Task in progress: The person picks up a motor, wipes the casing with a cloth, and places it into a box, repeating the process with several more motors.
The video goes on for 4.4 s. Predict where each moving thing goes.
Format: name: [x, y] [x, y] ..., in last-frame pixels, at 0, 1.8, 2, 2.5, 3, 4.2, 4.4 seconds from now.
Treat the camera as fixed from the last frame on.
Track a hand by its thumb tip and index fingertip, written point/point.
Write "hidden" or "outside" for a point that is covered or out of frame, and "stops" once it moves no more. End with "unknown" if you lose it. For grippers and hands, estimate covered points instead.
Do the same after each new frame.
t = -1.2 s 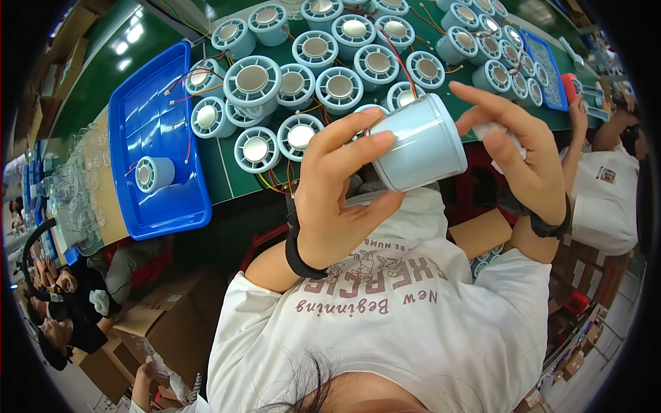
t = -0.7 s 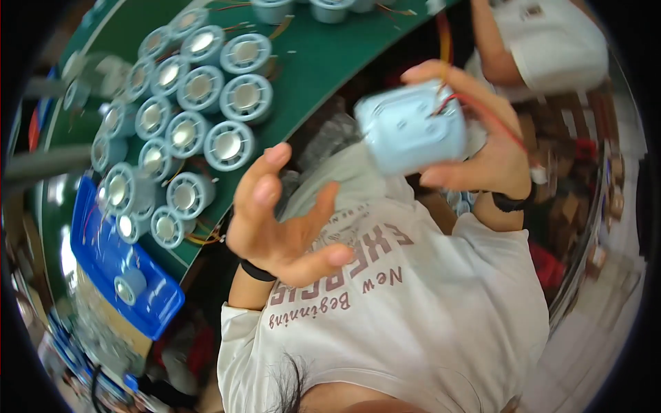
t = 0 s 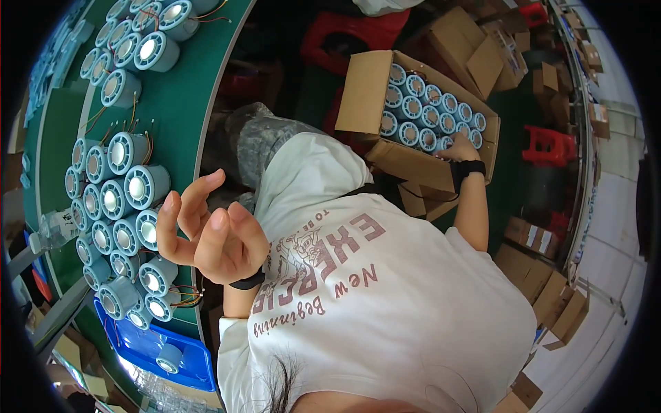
light blue cylindrical motor: hidden [20, 162] [46, 179] [150, 225] [148, 248] [467, 121] [465, 156]
white wiping cloth: hidden hidden [32, 128] [66, 159] [129, 200] hidden hidden
left hand: [232, 199]/[221, 204] [217, 255]/[206, 251] [178, 249]/[146, 270] [199, 236]/[122, 254] [135, 295]/[141, 213] [184, 175]/[219, 132] [208, 165]/[240, 125]

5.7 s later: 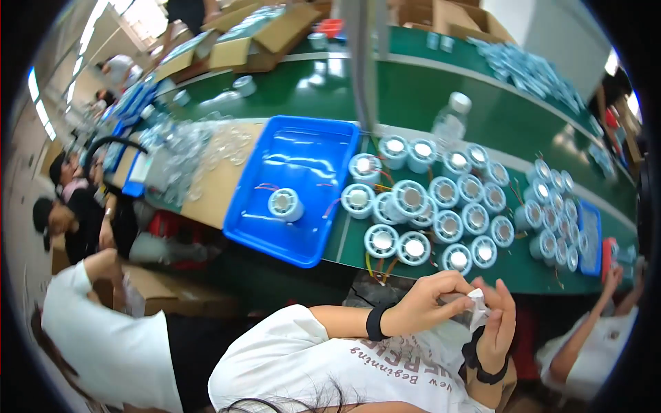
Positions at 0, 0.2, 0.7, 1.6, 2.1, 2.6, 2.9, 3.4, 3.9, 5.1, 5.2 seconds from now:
light blue cylindrical motor: [381, 241] [381, 241] [381, 241] [381, 241] [381, 241] [380, 240] [373, 245] [354, 253] [333, 254] [406, 266] [403, 270]
white wiping cloth: [476, 308] [437, 284] [416, 291] [432, 282] [488, 247] [457, 98] [464, 87] [479, 81] [494, 75] [428, 301] [446, 275]
clear plastic bottle with white cap: [450, 124] [450, 124] [450, 124] [450, 124] [450, 124] [442, 129] [445, 122] [494, 58] [455, 111] hidden hidden
left hand: [463, 312]/[467, 295] [432, 271]/[430, 259] [408, 276]/[400, 255] [422, 284]/[420, 275] [432, 284]/[427, 275] [387, 257]/[387, 234] [384, 259]/[387, 230] [357, 266]/[350, 238] [287, 265]/[321, 228] [373, 254]/[401, 237] [372, 255]/[408, 244]
right hand: [494, 310]/[495, 282] [450, 288]/[441, 272] [406, 323]/[408, 296] [449, 274]/[428, 264] [495, 226]/[462, 218] [440, 104]/[455, 97] [446, 95]/[463, 91] [501, 69]/[494, 76] [464, 77]/[479, 69] [417, 308]/[416, 293] [417, 306]/[419, 292]

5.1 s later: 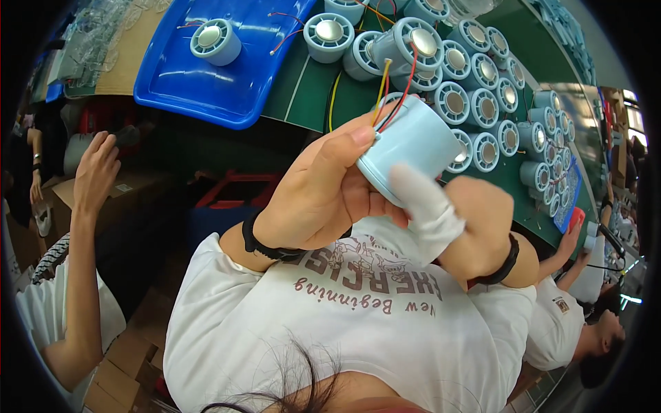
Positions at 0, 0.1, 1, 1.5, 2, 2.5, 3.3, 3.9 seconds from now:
light blue cylindrical motor: [409, 150] [405, 156] [368, 127] [394, 138] [360, 138] [304, 113] [305, 78] [305, 78]
light blue cylindrical motor: hidden hidden hidden hidden hidden hidden outside [521, 121]
white wiping cloth: [428, 212] [458, 180] [492, 175] [450, 182] [490, 100] [533, 111] [562, 129] [581, 143]
left hand: [360, 119]/[397, 103] [358, 121]/[409, 115] [299, 102]/[377, 91] [349, 104]/[394, 103] [312, 103]/[390, 117] [299, 130]/[291, 75] [314, 105]/[271, 56] [466, 118]/[473, 128]
right hand: [411, 219]/[410, 194] [409, 214]/[412, 191] [429, 200]/[415, 165] [421, 177]/[418, 150] [480, 108]/[468, 77] [527, 89]/[523, 78] outside/[499, 4] [555, 155]/[546, 66]

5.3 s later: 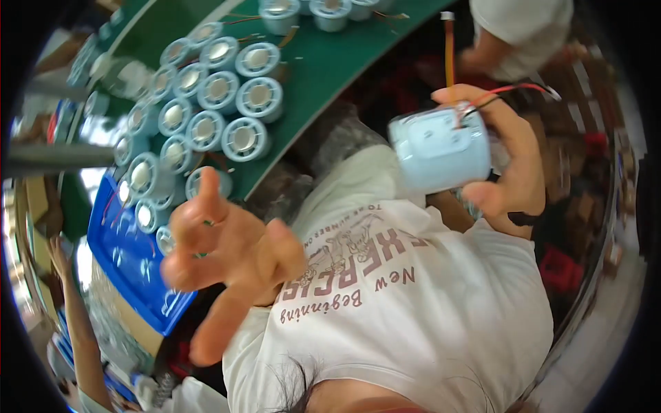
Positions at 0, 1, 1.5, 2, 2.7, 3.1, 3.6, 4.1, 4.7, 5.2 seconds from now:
light blue cylindrical motor: [96, 103] [96, 103] [96, 103] [96, 103] hidden [310, 21] [323, 86] [319, 144] [275, 173] [312, 160]
white wiping cloth: [499, 155] hidden hidden hidden hidden hidden hidden [336, 154] [299, 195] [313, 187]
left hand: [281, 229]/[189, 354] [482, 382]/[463, 367] outside [215, 406]/[235, 380] [226, 249]/[204, 256] [226, 365]/[187, 393] [205, 340]/[199, 361] [289, 276]/[261, 263] [283, 231]/[199, 227] [297, 265]/[230, 200]
right hand: [465, 188]/[441, 97] [502, 233]/[509, 227] [527, 53]/outside [128, 12]/[117, 17] unknown

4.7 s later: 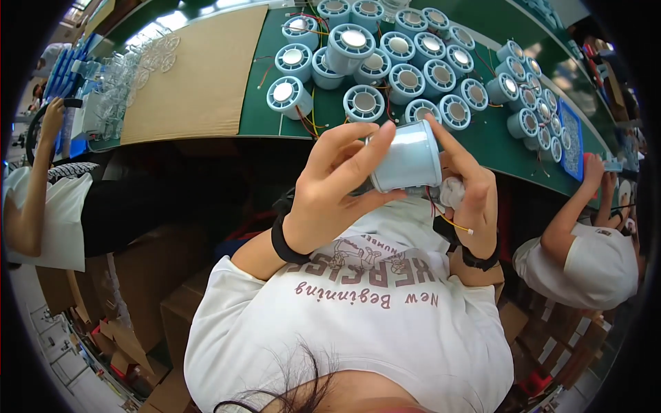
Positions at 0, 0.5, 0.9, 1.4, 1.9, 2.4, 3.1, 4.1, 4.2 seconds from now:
light blue cylindrical motor: [405, 157] [437, 171] [455, 190] [512, 294] [491, 291] hidden hidden hidden hidden
light blue cylindrical motor: outside outside outside outside outside outside [468, 7] [439, 181] [440, 183]
white wiping cloth: [451, 192] [467, 198] [480, 203] [506, 231] [522, 250] [532, 264] hidden [477, 202] [479, 205]
left hand: [393, 194]/[391, 124] [403, 225]/[398, 136] [410, 229]/[423, 161] [432, 255]/[459, 264] [423, 255]/[447, 270] [418, 240]/[461, 247] [399, 197]/[425, 181] [427, 207]/[447, 145] [429, 209]/[447, 145]
right hand: [432, 192]/[431, 126] [449, 204]/[442, 127] [439, 225]/[470, 131] [503, 291]/[511, 297] [480, 285]/[498, 290] [531, 237]/[542, 225] [473, 20]/outside [442, 216]/[460, 154] [444, 219]/[464, 154]

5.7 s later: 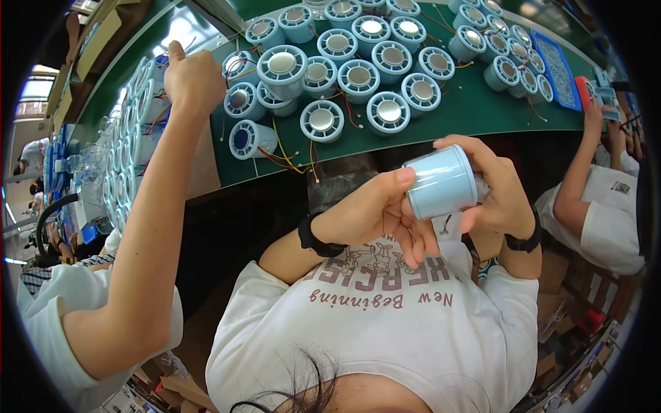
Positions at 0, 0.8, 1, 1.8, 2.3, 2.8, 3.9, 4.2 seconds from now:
light blue cylindrical motor: [440, 182] [527, 285] [515, 278] hidden hidden hidden hidden hidden
light blue cylindrical motor: [322, 121] [322, 121] [322, 121] [322, 121] [322, 121] [322, 121] [320, 164] [334, 174]
white wiping cloth: [481, 188] hidden hidden [440, 182] [371, 170] [393, 176] [428, 160] [424, 161]
left hand: [396, 149]/[440, 206] [454, 166]/[470, 211] [461, 184]/[470, 212] [443, 205]/[448, 179] [356, 166]/[340, 158] [368, 171]/[358, 160] [346, 218]/[297, 148] [353, 250]/[321, 134]
right hand: [465, 237]/[439, 144] [526, 288]/[536, 287] [513, 279]/[523, 280] [460, 179]/[453, 137] [392, 164]/[375, 158] [401, 169]/[383, 165] [418, 160]/[399, 142] [413, 172]/[399, 159]

